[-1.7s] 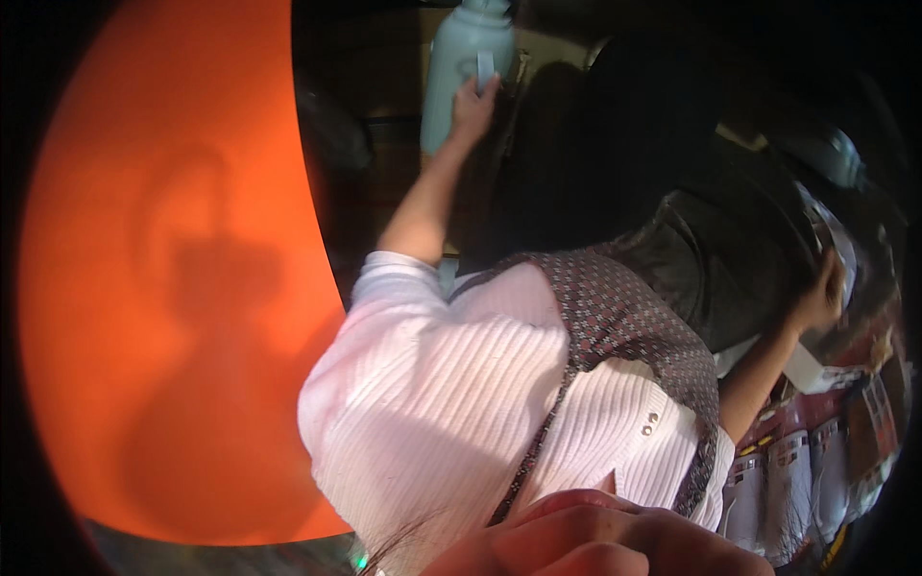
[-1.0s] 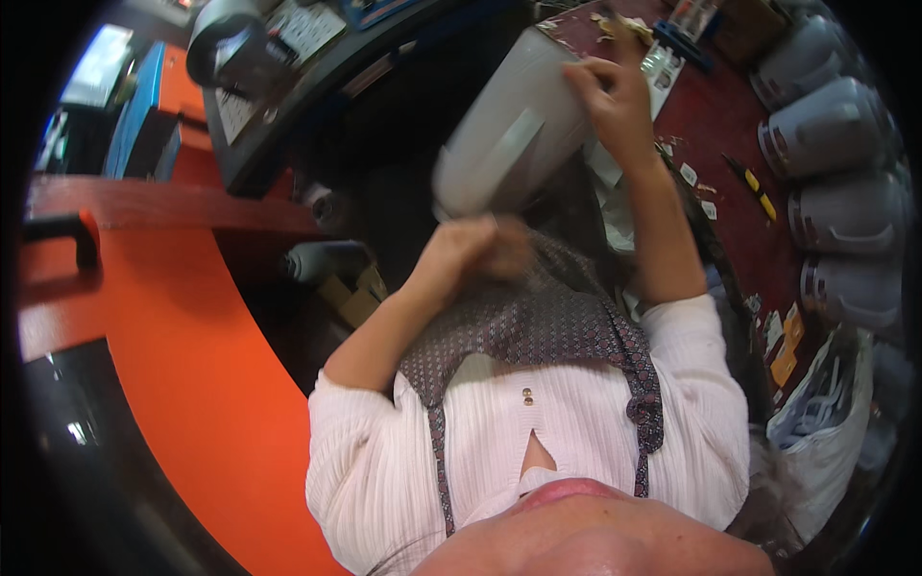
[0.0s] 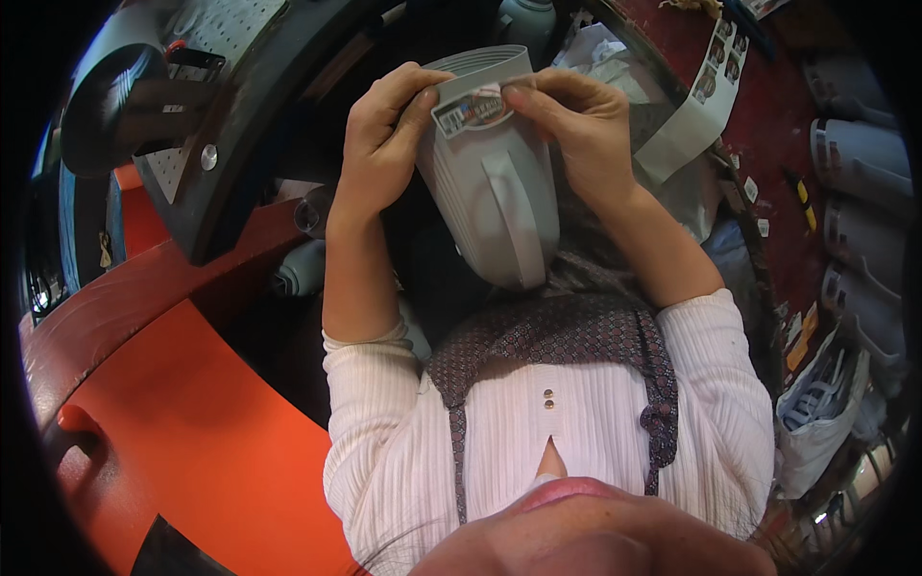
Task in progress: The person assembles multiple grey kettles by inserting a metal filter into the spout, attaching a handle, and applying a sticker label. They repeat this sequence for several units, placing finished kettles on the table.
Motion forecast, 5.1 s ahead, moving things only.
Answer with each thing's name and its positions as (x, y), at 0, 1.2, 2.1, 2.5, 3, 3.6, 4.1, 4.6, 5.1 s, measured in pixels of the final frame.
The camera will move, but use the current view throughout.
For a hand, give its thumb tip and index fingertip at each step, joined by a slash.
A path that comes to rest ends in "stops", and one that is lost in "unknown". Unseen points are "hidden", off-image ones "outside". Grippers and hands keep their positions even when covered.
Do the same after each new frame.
grey kettle shell: (490, 170) (552, 136) (619, 288) (587, 312) (581, 261) (476, 175) (472, 206) (476, 192) (530, 214)
yellow and black utility knife: (804, 202) (804, 202) (725, 249) (743, 276) (681, 307) (763, 165) (776, 160) stops
grey plastic moulding sprue: hidden hidden (655, 279) (638, 311) hidden hidden hidden hidden hidden
left hand: (435, 93)/(451, 89) (405, 362)/(448, 232) (627, 325)/(705, 170) (619, 335)/(714, 226) (642, 322)/(691, 290) (290, 214)/(282, 178) (309, 223)/(338, 208) (469, 215)/(437, 223) (537, 237)/(506, 235)
right hand: (520, 100)/(515, 93) (669, 47)/(637, 38) (724, 254)/(727, 234) (676, 270)/(686, 263) (677, 300)/(692, 310) (721, 179)/(723, 168) (587, 244)/(567, 226) (670, 200)/(665, 197) (666, 178)/(666, 177)

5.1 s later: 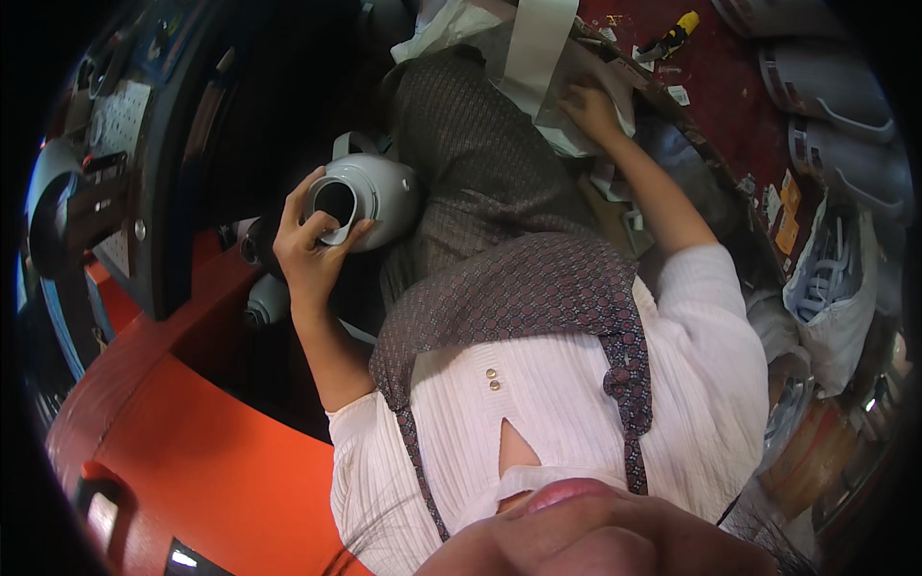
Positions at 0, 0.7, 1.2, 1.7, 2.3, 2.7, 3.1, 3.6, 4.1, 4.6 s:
grey kettle shell: (367, 199) (392, 219) (393, 218) (340, 209) hidden (88, 171) (55, 206) stops
grey kettle shell: (58, 209) (58, 209) (58, 209) (62, 217) (65, 223) (111, 353) (122, 318) (320, 134) (340, 145) (345, 87)
translucent sealing ring: hidden (460, 96) (403, 208) hidden hidden hidden hidden hidden hidden hidden
left hand: (368, 221)/(330, 232) (447, 261)/(297, 175) (457, 238)/(274, 174) (325, 226)/(278, 235) (63, 269)/(57, 262) (144, 337)/(127, 352) (192, 294)/(167, 300) (170, 136)/(203, 101) (188, 104)/(222, 81) (176, 149)/(209, 106)
right hand: (564, 103)/(566, 103) (460, 134)/(443, 92) (447, 215)/(433, 214) (440, 321)/(354, 277) unknown

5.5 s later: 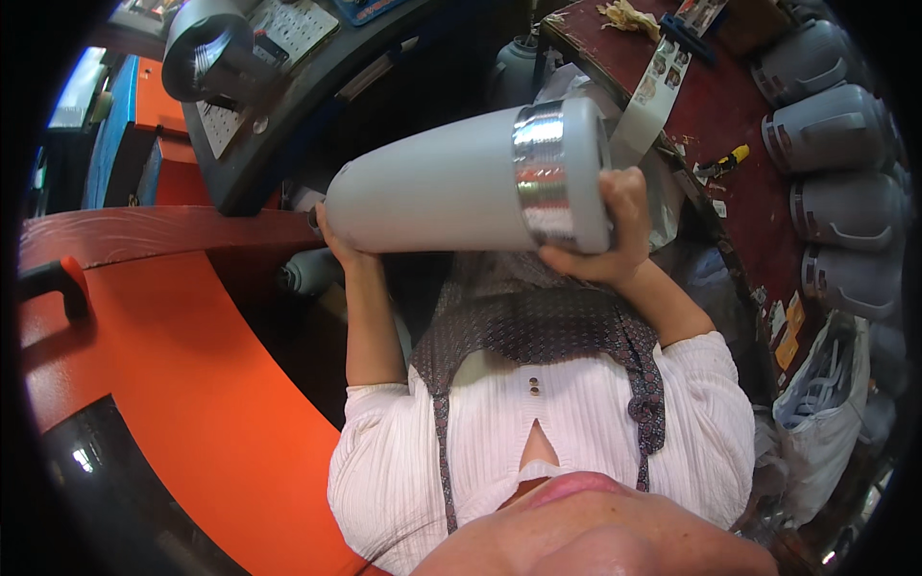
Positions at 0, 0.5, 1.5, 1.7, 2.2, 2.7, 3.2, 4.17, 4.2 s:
grey kettle shell: (454, 180) (422, 168) (502, 163) (440, 143) (500, 174) (464, 227) (453, 210) (535, 149) (570, 154)
grey kettle base with chrome band: (565, 176) (567, 166) (603, 196) (527, 173) (524, 190) (520, 217) hidden hidden hidden
grey U-shaped carry handle: hidden hidden hidden (811, 366) (628, 220) (588, 202) (440, 94) (413, 112) (481, 101)
left hand: (312, 202)/(333, 180) (257, 198)/(267, 158) (333, 72)/(319, 44) (340, 111)/(334, 91) (494, 132)/(466, 117) (488, 254)/(432, 260) (428, 209)/(391, 191) (423, 107)/(416, 71) (485, 120)/(475, 76)
right hand: (559, 215)/(619, 128) (692, 119)/(637, 91) (803, 344)/(809, 352) (797, 339)/(800, 346) (638, 222)/(636, 226) (624, 144)/(599, 191) (478, 134)/(459, 135) (580, 214)/(590, 172) (636, 202)/(649, 162)

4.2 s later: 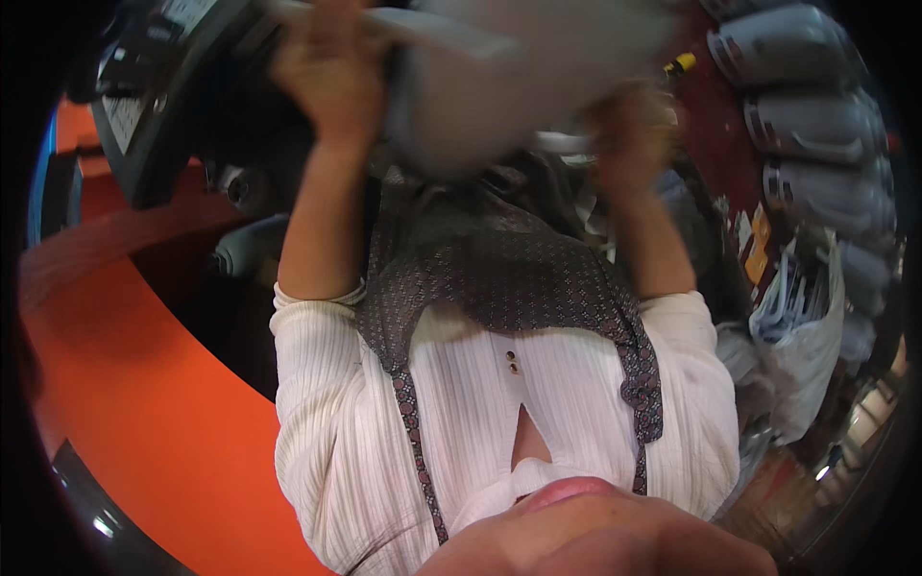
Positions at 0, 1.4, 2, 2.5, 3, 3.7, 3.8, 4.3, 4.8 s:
grey kettle shell: hidden hidden hidden hidden hidden hidden hidden (314, 286) (504, 0)
left hand: (410, 46)/(395, 1) (362, 377)/(367, 379) (367, 371)/(370, 374) (370, 364)/(373, 367) (374, 358)/(376, 363) (373, 341)/(373, 347) (372, 338)/(372, 344) (330, 264)/(322, 284) outside

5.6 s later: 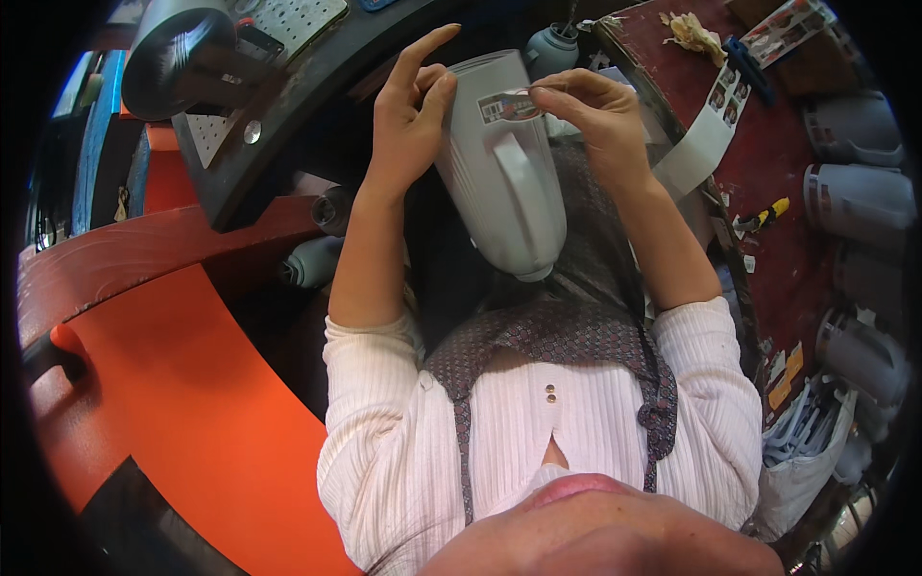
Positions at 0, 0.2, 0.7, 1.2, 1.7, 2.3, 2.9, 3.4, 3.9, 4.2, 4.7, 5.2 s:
grey kettle shell: (500, 166) (504, 161) (504, 160) (504, 166) (535, 272) (577, 303) (568, 314) (575, 321) (463, 212) (525, 235) (470, 203) (519, 224)
yellow and black utility knife: (765, 216) (765, 216) (765, 216) (765, 216) (765, 216) (766, 176) (706, 287) (667, 391) (774, 230) stops
printed sticker label: (509, 107) (488, 110) (486, 102) (497, 113) hidden hidden hidden hidden hidden hidden hidden hidden
grey plastic moulding sprue: hidden hidden hidden hidden (534, 386) (615, 303) (634, 311) hidden hidden hidden hidden hidden
left hand: (460, 79)/(456, 32) (450, 89)/(417, 28) (457, 104)/(399, 29) (453, 121)/(412, 43) (543, 420)/(535, 329) (592, 339)/(665, 201) (619, 340)/(710, 245) (616, 382)/(635, 374) (299, 197)/(330, 162) (368, 202)/(391, 184) (435, 199)/(404, 206) (519, 229)/(484, 226)
right hand: (543, 96)/(539, 83) (514, 94)/(508, 84) (506, 93)/(503, 84) (526, 72)/(551, 50) (604, 172)/(586, 170) (739, 199)/(743, 174) (660, 292)/(642, 263) (646, 378)/(661, 401) (627, 278)/(620, 268) (540, 284)/(522, 271) (692, 187)/(696, 168) (653, 185)/(649, 182)

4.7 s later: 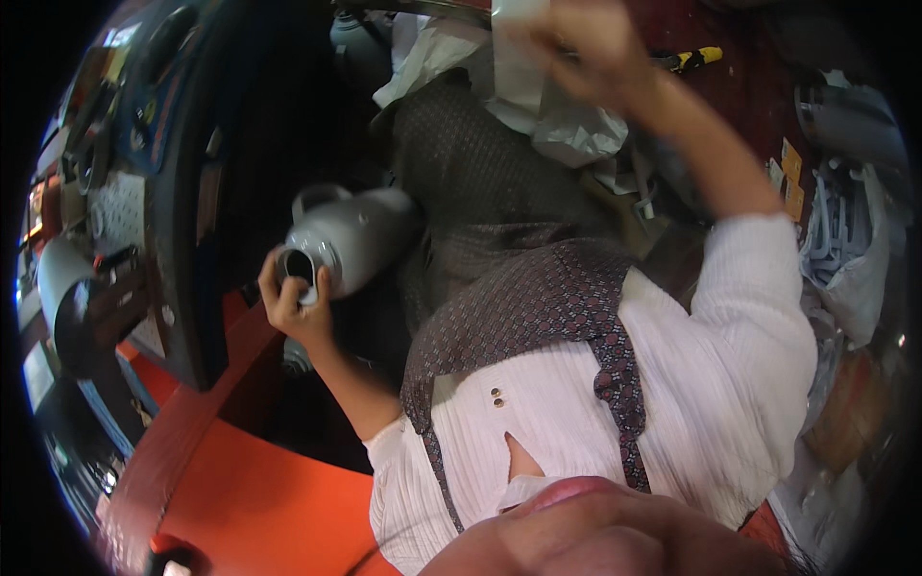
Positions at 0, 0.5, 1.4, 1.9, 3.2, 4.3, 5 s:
grey kettle shell: (75, 305) (75, 305) (75, 305) (75, 305) (123, 433) (283, 237) (298, 239)
grey kettle shell: (349, 242) (395, 231) (355, 376) (397, 358) (71, 289) (76, 364) (76, 364)
translucent sealing ring: hidden hidden (357, 375) (413, 308) hidden hidden hidden
left hand: (319, 261)/(301, 284) (400, 236)/(366, 257) (431, 359)/(238, 363) (449, 337)/(343, 342) (134, 444)/(121, 436) (156, 352)/(166, 303) (158, 306)/(176, 271)
right hand: (527, 81)/(518, 59) (544, 81)/(541, 80) (391, 370)/(354, 394) (451, 310)/(440, 308) (53, 277)/(45, 278) (514, 288)/(488, 287) (731, 319)/(739, 325)

